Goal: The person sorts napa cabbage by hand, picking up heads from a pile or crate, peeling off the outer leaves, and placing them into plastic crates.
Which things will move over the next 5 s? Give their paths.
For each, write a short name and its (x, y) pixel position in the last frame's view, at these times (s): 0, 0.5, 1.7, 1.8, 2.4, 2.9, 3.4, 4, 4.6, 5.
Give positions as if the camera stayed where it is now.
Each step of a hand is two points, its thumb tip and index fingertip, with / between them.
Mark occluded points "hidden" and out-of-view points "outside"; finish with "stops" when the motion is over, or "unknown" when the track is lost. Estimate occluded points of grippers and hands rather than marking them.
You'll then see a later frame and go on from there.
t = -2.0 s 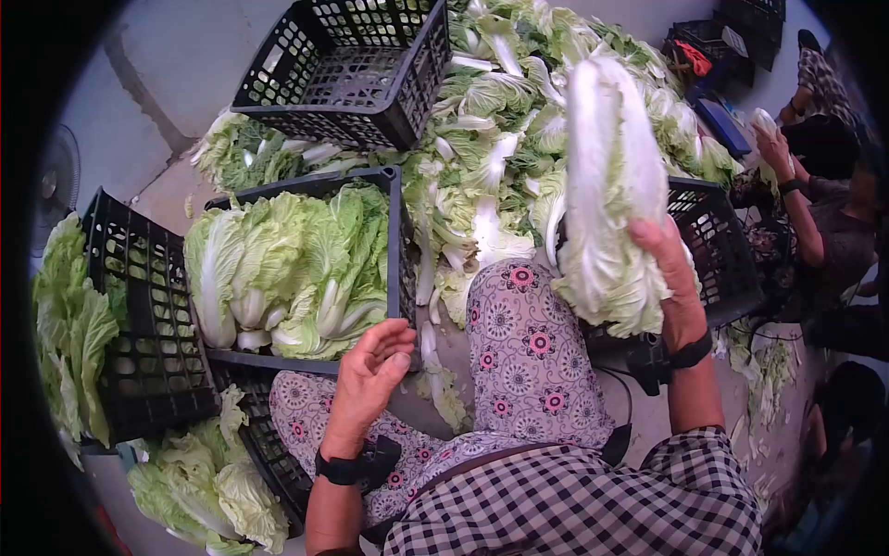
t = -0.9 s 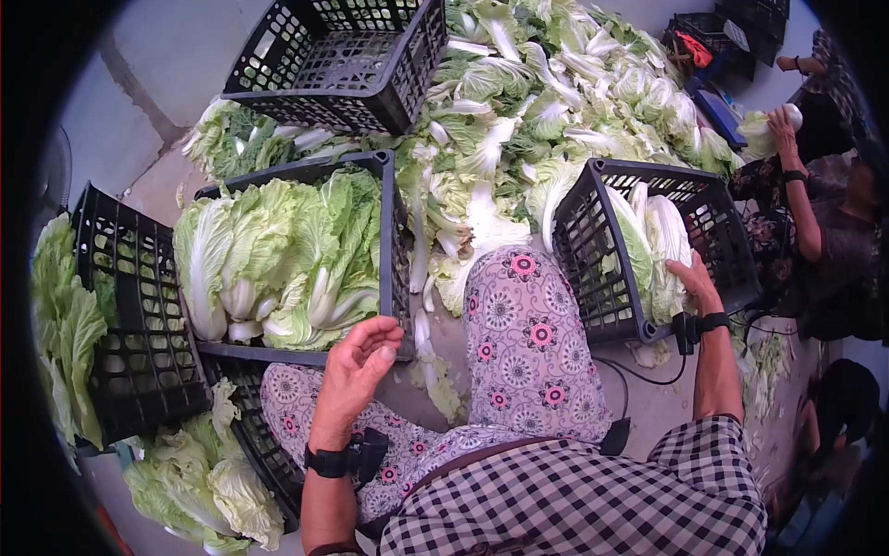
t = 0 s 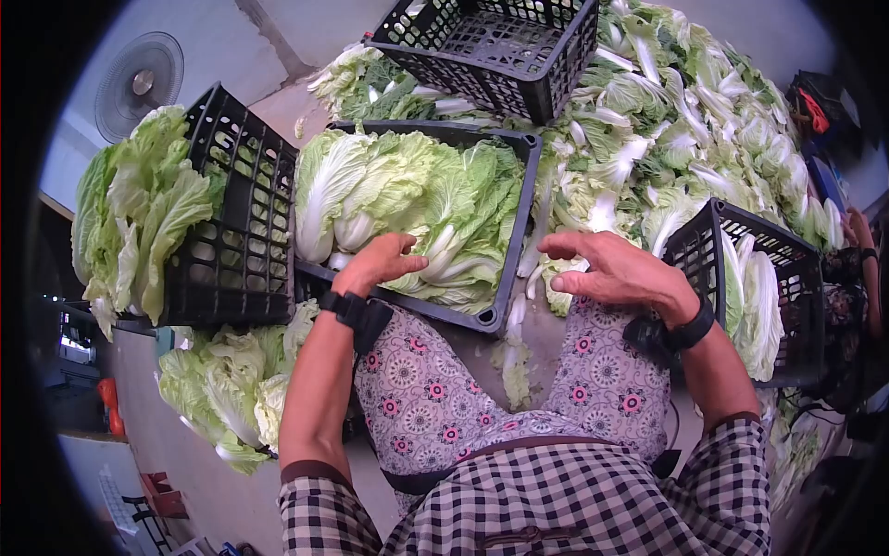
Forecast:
napa cabbage with dark green tips: (465, 222) (462, 222) (501, 274) (523, 273) (517, 239) (527, 248) (568, 186) (803, 208) (713, 267) (713, 267)
left hand: (426, 265)/(414, 244) (446, 272)/(423, 248) (466, 249)/(493, 260) (454, 252)/(482, 263) (497, 270)/(462, 226) (528, 272)/(504, 230) (535, 285)/(520, 226) (351, 221)/(337, 207) (350, 219)/(323, 205) (350, 234)/(328, 231)
right hand: (557, 284)/(551, 246) (558, 285)/(547, 251) (533, 322)/(499, 239) (529, 319)/(518, 224) (580, 299)/(540, 199) (538, 279)/(540, 190) (584, 241)/(587, 207) (796, 258)/(806, 239) (762, 249)/(770, 225) (720, 260)/(720, 228)

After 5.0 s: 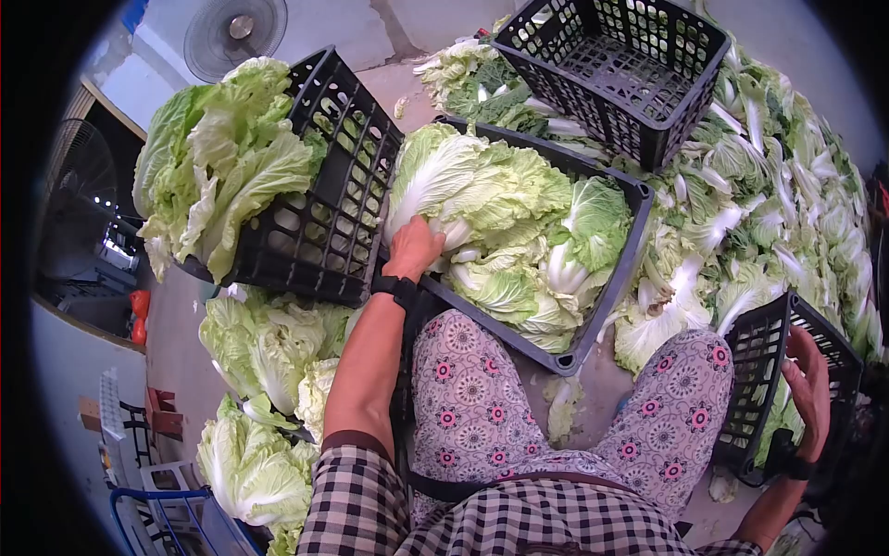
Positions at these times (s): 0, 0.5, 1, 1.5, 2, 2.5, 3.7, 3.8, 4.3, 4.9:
large yellow-green napa cabbage: (503, 197) (500, 198) (502, 195) (526, 217) (590, 318) (608, 354) (649, 307) (637, 300) (789, 299) hidden
left hand: (445, 238)/(421, 227) (465, 247)/(436, 223) (473, 235)/(453, 222) (488, 249)/(469, 231) (545, 353)/(593, 271) (602, 361)/(568, 250) (627, 387)/(616, 313) (609, 370)/(608, 315) (622, 377)/(613, 304) (609, 353)/(612, 326)
right hand: (787, 365)/(793, 330) (732, 366)/(741, 326) (686, 375)/(691, 327) (686, 368)/(693, 316) (612, 379)/(640, 242) (628, 360)/(646, 257) (651, 369)/(664, 277) (635, 386)/(653, 283) (780, 342)/(796, 292) unknown

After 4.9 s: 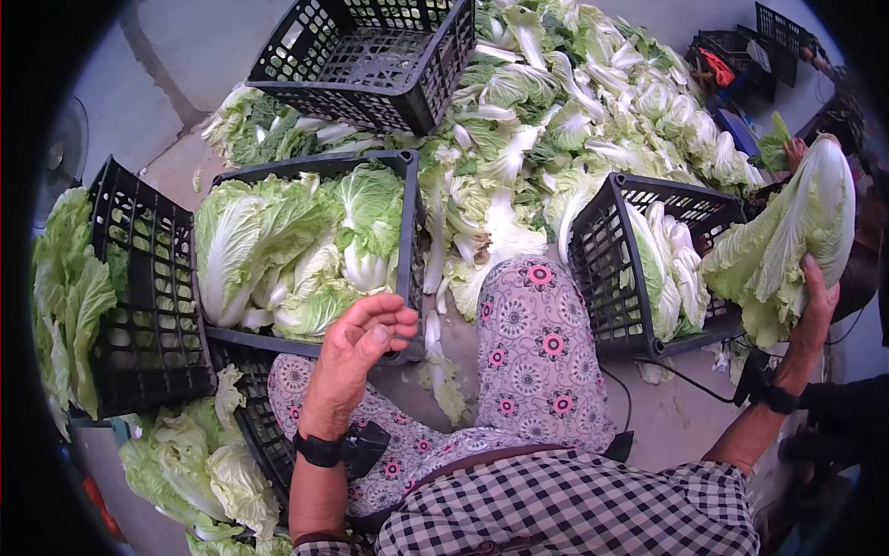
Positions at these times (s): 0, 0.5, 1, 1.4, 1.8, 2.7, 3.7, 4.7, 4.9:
large yellow-green napa cabbage: (789, 239) (672, 276) (679, 271) (679, 271) (679, 271) (679, 271) hidden hidden hidden
napa cabbage with bright green frills: (369, 227) (369, 227) (369, 227) (369, 227) (354, 218) (352, 218) (289, 237) (333, 449) (344, 425)
left hand: (384, 330)/(396, 300) (352, 335)/(367, 312) (302, 270)/(311, 257) (357, 259)/(349, 265) (369, 269)/(352, 271) (366, 260)/(361, 269) (303, 265)/(369, 263) (367, 350)/(340, 281) (349, 330)/(349, 279)
right hand: (809, 259)/(813, 236) (685, 290)/(695, 263) (601, 234)/(598, 193) (458, 328)/(444, 285) (470, 314)/(452, 275) (470, 305)/(455, 265) (464, 293)/(453, 229) (438, 398)/(414, 289) (429, 381)/(412, 294)

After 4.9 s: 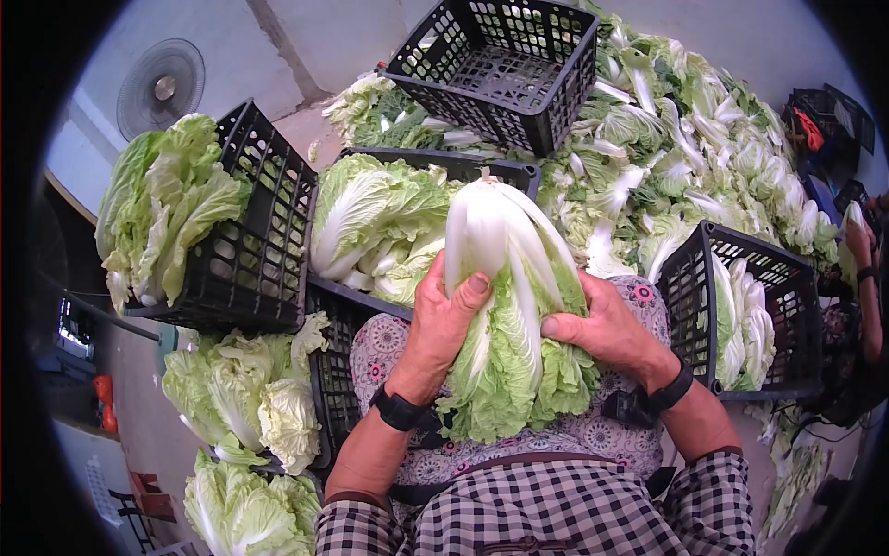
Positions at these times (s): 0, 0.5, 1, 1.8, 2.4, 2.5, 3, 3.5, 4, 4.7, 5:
napa cabbage with bright green frills: (511, 303) (543, 272) (555, 254) (768, 283) (746, 318) (744, 319) (729, 296) (729, 296) (729, 296) hidden hidden
left hand: (489, 276)/(486, 246) (548, 290)/(505, 225) (547, 285)/(506, 238) (543, 294)/(548, 285) (521, 300)/(530, 294) (518, 298)/(527, 294) (392, 247)/(379, 224) (340, 261)/(322, 232) (242, 293)/(217, 277) (234, 277)/(238, 259) (281, 277)/(270, 256)
right hand: (540, 334)/(533, 272) (541, 326)/(543, 257) (545, 324)/(542, 252) (788, 290)/(784, 269) (743, 344)/(748, 326) (750, 342)/(755, 325) (651, 295)/(649, 257) (605, 315)/(598, 279) (598, 305)/(594, 273) stops

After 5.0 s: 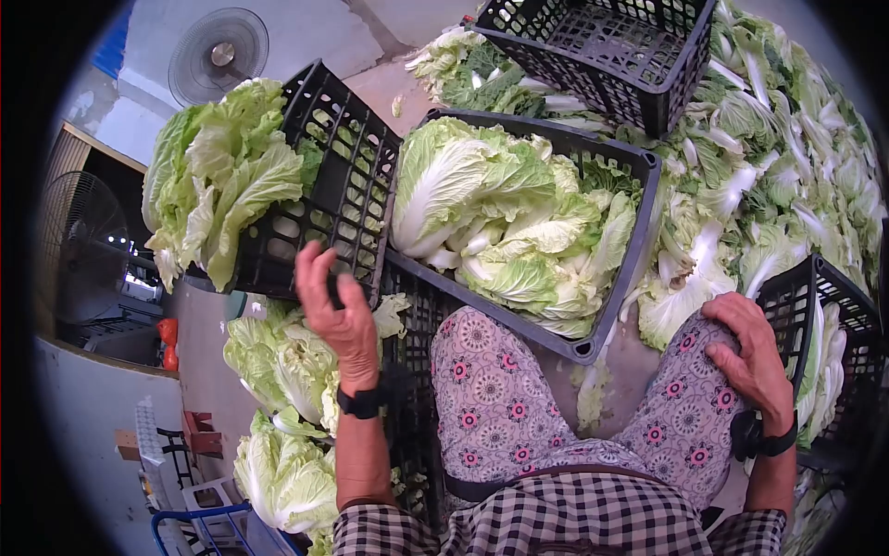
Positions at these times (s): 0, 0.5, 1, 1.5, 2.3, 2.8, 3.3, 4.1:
large pale leafy napa cabbage: (447, 183) (451, 178) (446, 176) (442, 171) (463, 176) (528, 237) (504, 240) (490, 281)
left hand: (354, 272)/(340, 249) (419, 218)/(436, 225) (405, 218)/(424, 214) (411, 224)/(438, 219) (444, 224)/(462, 218) (517, 294)/(533, 284) (465, 286)/(497, 279) (496, 304)/(447, 243)
right hand: (711, 354)/(715, 314) (719, 358)/(722, 318) (719, 353)/(724, 315) (718, 351)/(723, 316) (715, 350)/(720, 317) (709, 353)/(712, 303) (603, 307)/(552, 239) (531, 364)/(520, 162)

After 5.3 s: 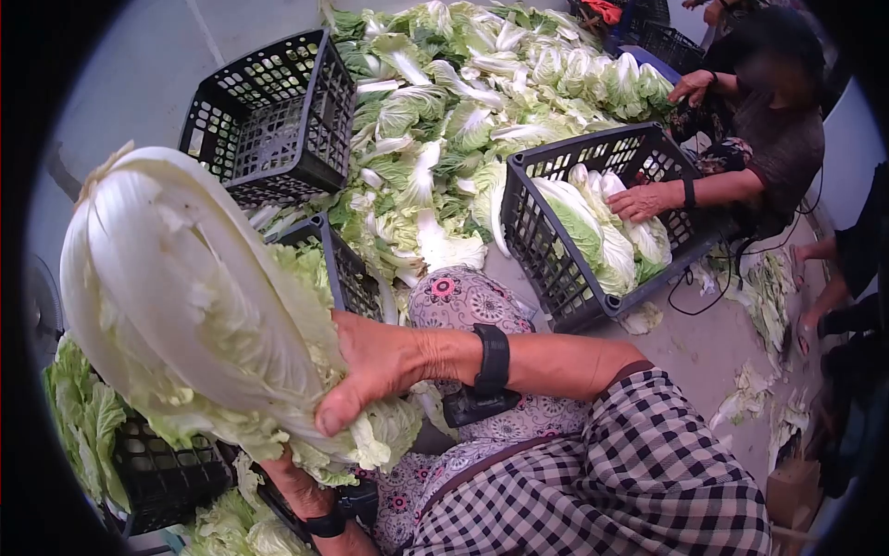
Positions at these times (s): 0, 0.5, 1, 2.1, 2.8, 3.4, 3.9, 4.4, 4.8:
large pale leafy napa cabbage: (222, 306) (331, 218) (565, 139) (618, 209) (567, 206) stops
left hand: (261, 439)/(254, 394) (393, 419)/(317, 349) (364, 389)/(349, 347) (365, 389)/(358, 360) (224, 400)/(220, 388) (245, 387)/(232, 383) (207, 377)/(207, 381) (230, 379)/(213, 381) (228, 370)/(213, 379)
right hand: (333, 444)/(261, 338) (405, 321)/(359, 229) (590, 189)/(567, 156) (625, 227)/(644, 195) (500, 204)/(497, 171) (408, 338)/(383, 305) (404, 334)/(384, 301) (411, 326)/(391, 294) (400, 331)/(384, 299)

